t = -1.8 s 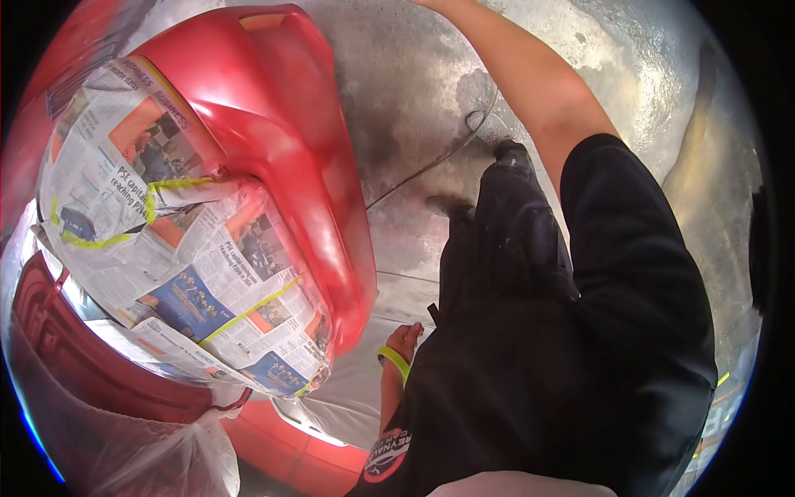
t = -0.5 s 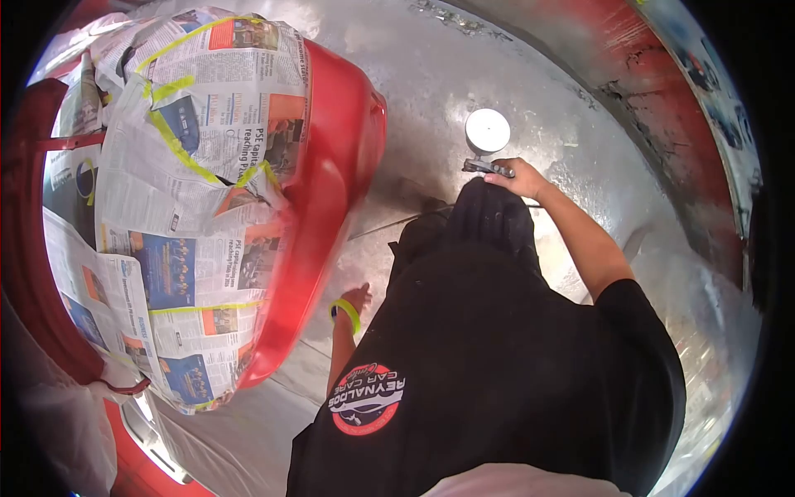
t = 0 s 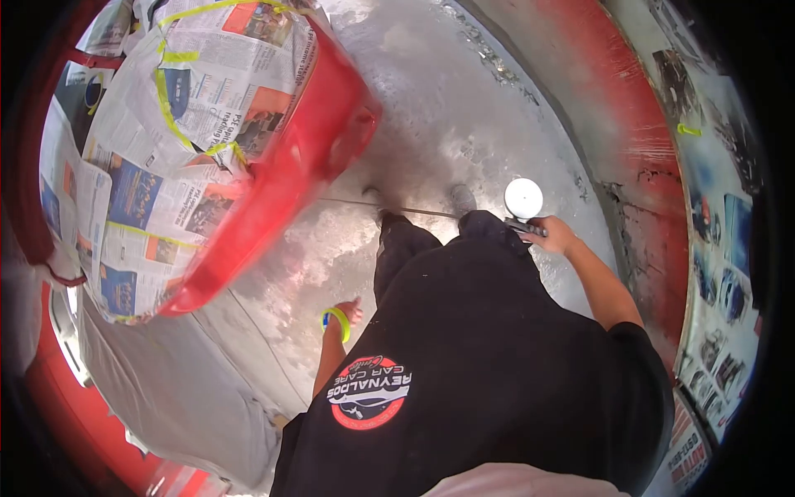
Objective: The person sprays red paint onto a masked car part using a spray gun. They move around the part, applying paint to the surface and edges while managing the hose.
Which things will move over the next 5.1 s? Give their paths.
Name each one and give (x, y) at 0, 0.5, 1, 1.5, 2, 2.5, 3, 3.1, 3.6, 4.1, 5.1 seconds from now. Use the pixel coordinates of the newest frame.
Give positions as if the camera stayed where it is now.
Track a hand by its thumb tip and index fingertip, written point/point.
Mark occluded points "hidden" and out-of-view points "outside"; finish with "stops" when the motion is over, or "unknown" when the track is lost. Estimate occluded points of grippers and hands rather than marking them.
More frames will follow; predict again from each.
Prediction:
metal spray gun with paint cup: (523, 214) (591, 207) (524, 57) (470, 16) outside outside outside outside outside outside outside
black air hose: (416, 211) (460, 219) (483, 163) (466, 104) (487, 34) (493, 15) (497, 45) (495, 46) (483, 3) (487, 1) outside
left hand: (358, 298)/(359, 310) (368, 286)/(370, 298) (361, 290)/(365, 302) (395, 292)/(408, 298) (517, 275)/(509, 286) (533, 228)/(539, 242) (526, 214)/(534, 229) (527, 216)/(535, 231) (523, 223)/(535, 232) (522, 220)/(534, 236) (522, 205)/(532, 221)
right hand: (523, 236)/(530, 224) (587, 229)/(593, 219) (522, 84)/(532, 93) (485, 37)/(486, 28) outside/(480, 4) outside (454, 0)/(471, 11) outside/(469, 9) outside outside outside

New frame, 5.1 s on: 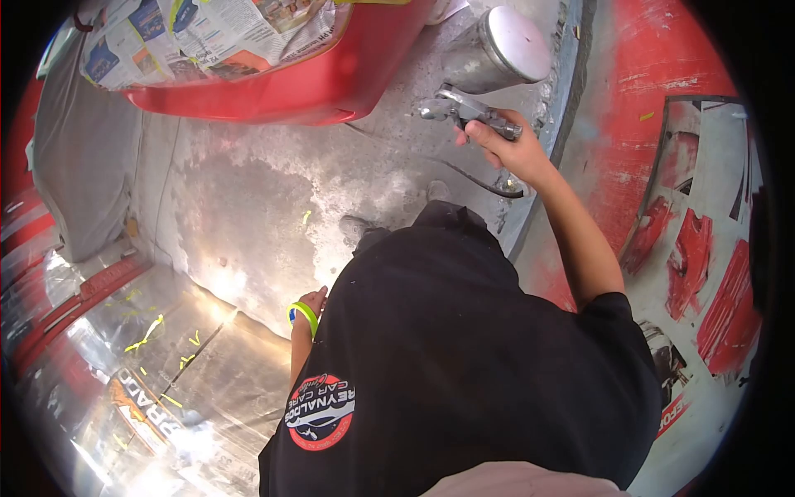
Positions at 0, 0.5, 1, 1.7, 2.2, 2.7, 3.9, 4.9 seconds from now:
metal spray gun with paint cup: (484, 80) (518, 78) (484, 99) (505, 92) (483, 111) (358, 173) (191, 170) (226, 195)
black air hose: (445, 163) (443, 162) (440, 166) (434, 172) (397, 190) (294, 230) (201, 232) (212, 230)
left hand: (324, 288)/(327, 301) (324, 294)/(328, 305) (325, 290)/(326, 303) (328, 292)/(328, 305) (334, 297)/(337, 310) (308, 299)/(313, 308) (240, 287)/(245, 295) (207, 249)/(212, 259)
right hand: (465, 126)/(464, 126) (489, 103)/(491, 111) (463, 142)/(474, 132) (484, 126)/(481, 132) (467, 139)/(463, 150) (341, 208)/(352, 210) (189, 195)/(205, 196) (214, 215)/(233, 212)

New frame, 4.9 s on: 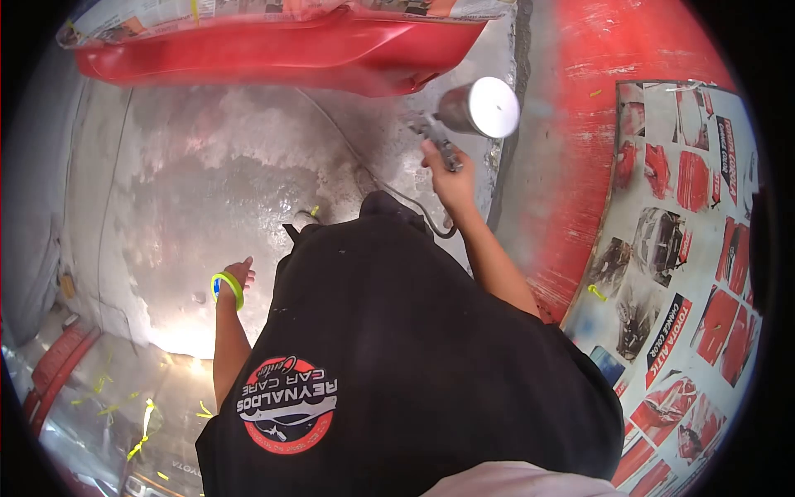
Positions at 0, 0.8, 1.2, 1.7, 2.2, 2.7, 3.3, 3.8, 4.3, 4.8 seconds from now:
metal spray gun with paint cup: (457, 121) (430, 158) (455, 154) (460, 160) (451, 154) (453, 159) (483, 188) (494, 174) (533, 129) (446, 70)
black air hose: (378, 181) (362, 156) (377, 159) (395, 164) (394, 161) (391, 159) (398, 169) (386, 181) (368, 200) (318, 198)
left hand: (249, 257)/(253, 272) (230, 295)/(223, 299) (222, 304)/(213, 313) (219, 281)/(208, 294) (217, 284)/(205, 298) (217, 288)/(205, 301) (227, 285)/(215, 297) (223, 287)/(218, 299) (232, 284)/(227, 296) (237, 286)/(237, 298)
right hand: (425, 146)/(429, 149) (401, 177)/(401, 181) (427, 159)/(420, 171) (434, 156)/(426, 161) (421, 155)/(416, 160) (425, 159)/(421, 164) (451, 184)/(443, 186) (455, 172)/(444, 181) (486, 127)/(477, 140) (391, 88)/(391, 109)

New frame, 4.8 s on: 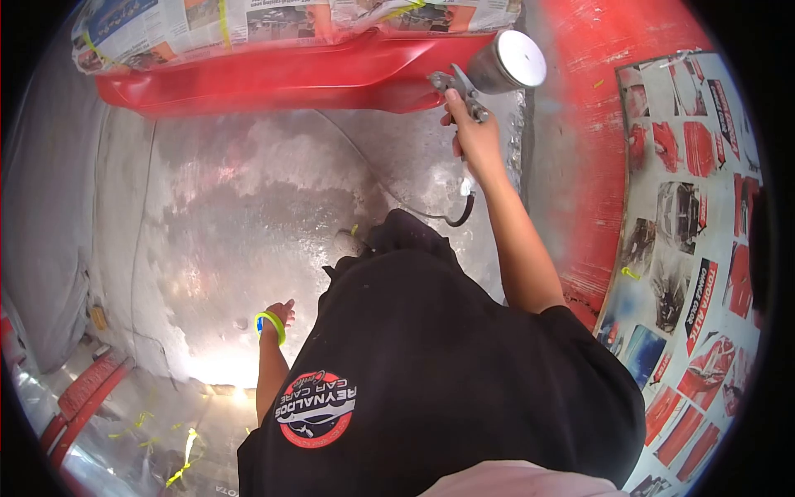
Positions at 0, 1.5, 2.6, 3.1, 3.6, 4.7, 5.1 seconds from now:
metal spray gun with paint cup: (488, 77) (364, 38) (351, 74) (323, 108) (315, 172) (374, 219) (379, 213)
black air hose: (391, 194) (254, 171) (254, 156) (260, 165) (288, 259) (356, 172) (381, 241)
left hand: (293, 300)/(292, 312) (166, 254)/(169, 264) (166, 238)/(164, 249) (166, 238)/(165, 249) (195, 243)/(190, 251) (251, 298)/(248, 263) (251, 295)/(251, 261)
right hand: (448, 94)/(446, 113) (315, 57)/(337, 75) (306, 86)/(314, 111) (287, 130)/(295, 149) (283, 190)/(301, 200) (343, 218)/(349, 213) (352, 208)/(354, 205)

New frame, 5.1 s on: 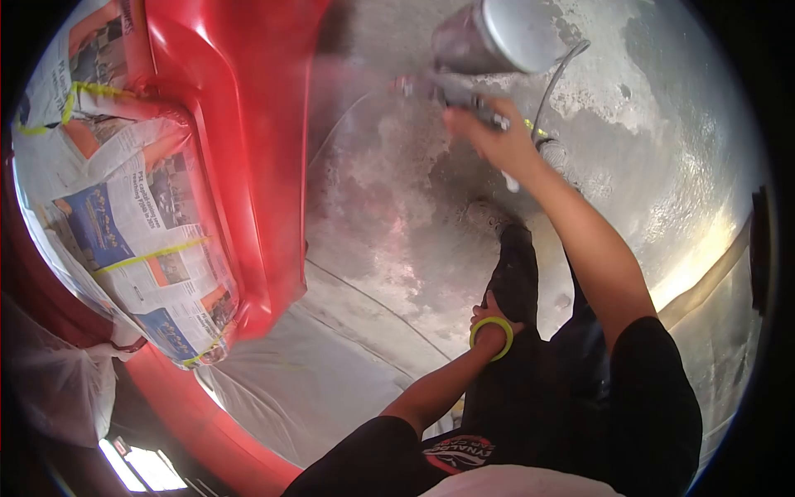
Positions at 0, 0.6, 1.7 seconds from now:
metal spray gun with paint cup: (478, 65) (444, 46) (453, 77)
black air hose: (550, 87) (510, 64) (504, 80)
left hand: (521, 327)/(486, 292) (514, 322)/(485, 285) (486, 313)/(461, 273)
right hand: (444, 125)/(450, 112) (430, 73)/(437, 80) (435, 99)/(430, 98)

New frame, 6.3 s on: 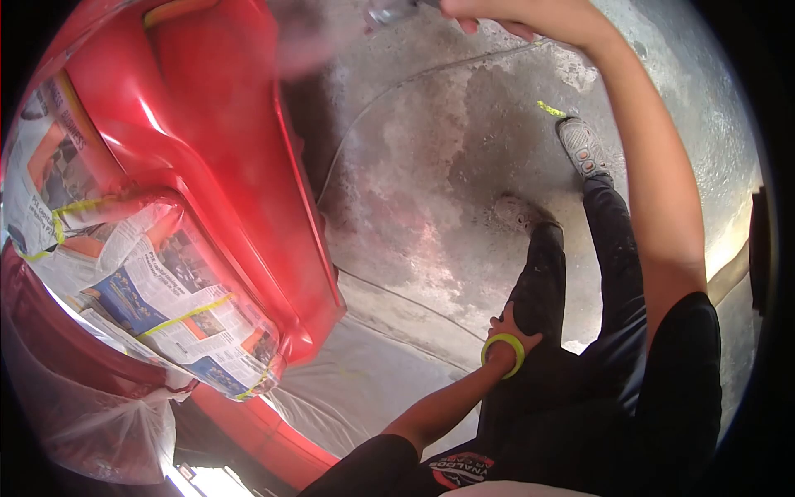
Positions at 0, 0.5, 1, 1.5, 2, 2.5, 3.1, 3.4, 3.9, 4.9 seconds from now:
metal spray gun with paint cup: (404, 10) (441, 51) (467, 85) (485, 112) (429, 132) (427, 163) (453, 173) (440, 186) (436, 265) (392, 353)
black air hose: (422, 73) (420, 90) (413, 119) (419, 136) (395, 157) (507, 162) (368, 171) (342, 206) (454, 278) (367, 326)
left hand: (538, 338)/(508, 301) (538, 339)/(508, 302) (538, 342)/(508, 306) (539, 345)/(511, 309) (543, 347)/(512, 313) (548, 350)/(516, 320) (550, 351)/(519, 322) (545, 359)/(512, 340) (522, 372)/(498, 353) (529, 379)/(507, 361)
right hand: (442, 1)/(472, 15) outside outside (447, 92)/(452, 98) (428, 150)/(436, 139) (415, 196)/(420, 186) (440, 217)/(445, 186) (423, 236)/(422, 218) (418, 285)/(423, 272) (396, 367)/(388, 358)

